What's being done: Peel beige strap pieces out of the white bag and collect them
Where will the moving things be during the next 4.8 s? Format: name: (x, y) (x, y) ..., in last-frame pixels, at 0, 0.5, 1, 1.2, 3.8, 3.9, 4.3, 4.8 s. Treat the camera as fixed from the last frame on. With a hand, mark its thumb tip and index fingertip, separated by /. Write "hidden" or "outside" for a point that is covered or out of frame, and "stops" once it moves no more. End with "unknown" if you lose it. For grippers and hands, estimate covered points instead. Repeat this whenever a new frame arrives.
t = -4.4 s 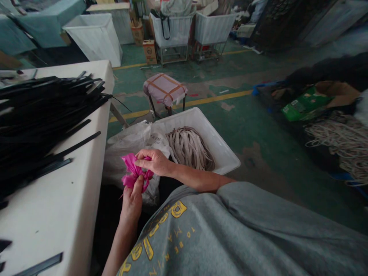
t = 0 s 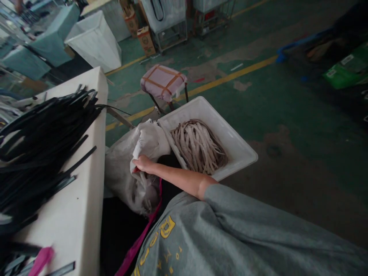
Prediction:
pink fabric strip: hidden hidden outside outside hidden hidden hidden (33, 236)
white woven bag: (133, 165) (134, 162) (137, 161) (127, 152) stops
right hand: (131, 164)/(130, 169) (137, 166)/(140, 171) (157, 174)/(157, 175) (157, 183)/(155, 180) unknown

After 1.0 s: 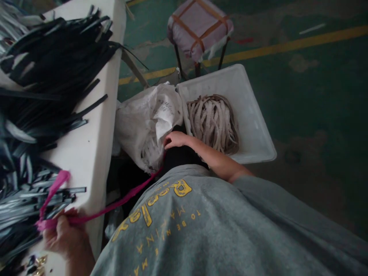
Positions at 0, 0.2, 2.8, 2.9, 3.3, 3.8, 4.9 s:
pink fabric strip: (92, 215) (106, 210) hidden hidden hidden (59, 159) (85, 147)
white woven bag: (149, 124) (142, 112) stops
black strap bundle with cream tie: (40, 57) (40, 57) (40, 57) (40, 57) (40, 57) (40, 57) outside
right hand: (167, 143)/(167, 144) (165, 151)/(164, 148) unknown

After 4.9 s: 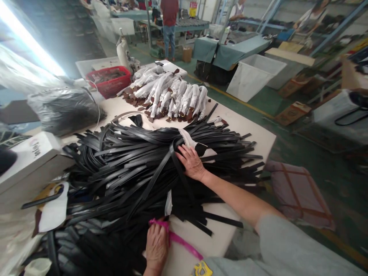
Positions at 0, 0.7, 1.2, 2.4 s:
pink fabric strip: (175, 238) (176, 238) (178, 239) (187, 246)
black strap bundle with cream tie: (170, 152) (157, 136) (157, 143) (157, 143)
black strap bundle with pale blue tie: (167, 201) (167, 201) (166, 192) (162, 204)
left hand: (162, 231)/(168, 224) (164, 229)/(167, 224) (165, 229)/(167, 225) (164, 234)/(167, 232)
right hand: (179, 169)/(173, 154) (164, 122)/(166, 113) (170, 177)/(172, 177) (151, 189)/(149, 187)

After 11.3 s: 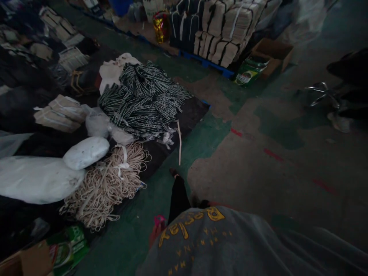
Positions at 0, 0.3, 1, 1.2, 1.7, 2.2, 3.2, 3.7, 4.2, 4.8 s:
pink fabric strip: hidden (157, 167) (177, 152) (182, 150) (179, 149) (178, 149) (154, 163) hidden hidden (136, 114)
beige strap piece: (180, 142) (180, 142) (180, 142) (180, 142) (180, 142) (179, 137) (146, 98) (120, 76) (120, 11) (138, 104)

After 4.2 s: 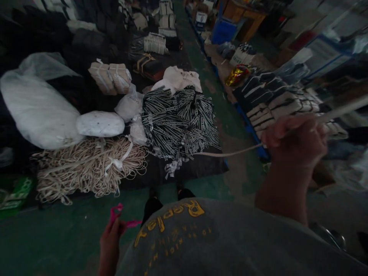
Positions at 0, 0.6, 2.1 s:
pink fabric strip: hidden (172, 178) (181, 169)
beige strap piece: (265, 143) (181, 159) (219, 147)
right hand: (305, 121)/(289, 128) (177, 176)/(170, 175) (209, 138)/(208, 142)

